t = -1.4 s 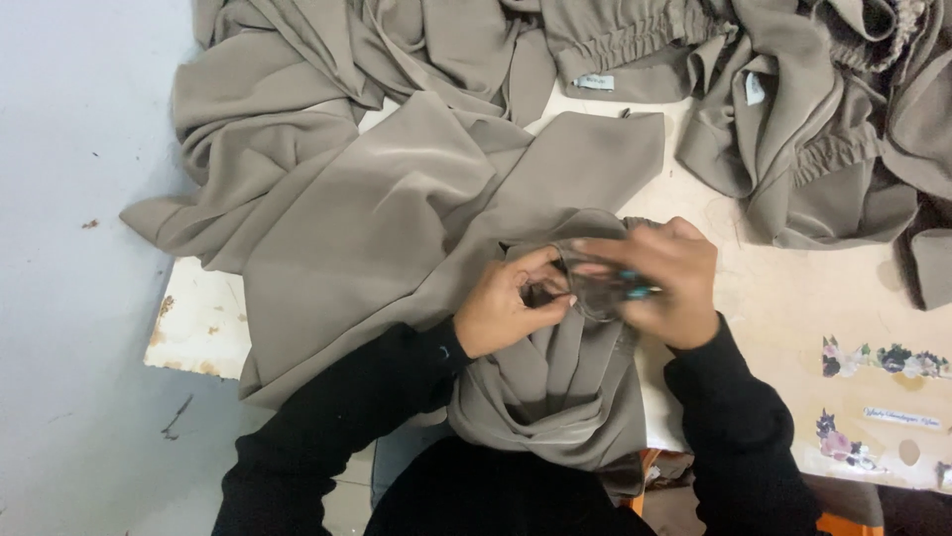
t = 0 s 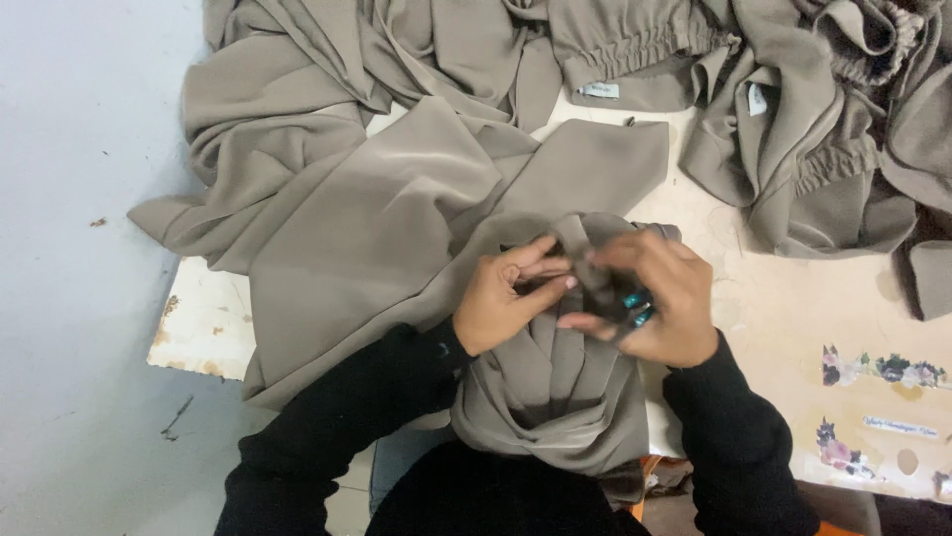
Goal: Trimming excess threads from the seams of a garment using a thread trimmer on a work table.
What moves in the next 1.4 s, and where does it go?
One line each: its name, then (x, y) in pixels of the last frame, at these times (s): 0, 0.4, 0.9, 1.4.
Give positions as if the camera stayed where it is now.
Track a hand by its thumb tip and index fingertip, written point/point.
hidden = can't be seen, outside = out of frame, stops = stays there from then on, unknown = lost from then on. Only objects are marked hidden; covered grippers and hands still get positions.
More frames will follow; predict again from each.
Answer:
teal and black thread trimmer: (635, 307) (688, 261) (655, 261) (625, 306)
left hand: (572, 285)/(559, 233) (556, 261)/(538, 220) (570, 269)/(571, 264) (571, 271)/(527, 293)
right hand: (565, 310)/(587, 258) (642, 238)/(624, 239) (616, 237)/(604, 236) (568, 284)/(565, 274)

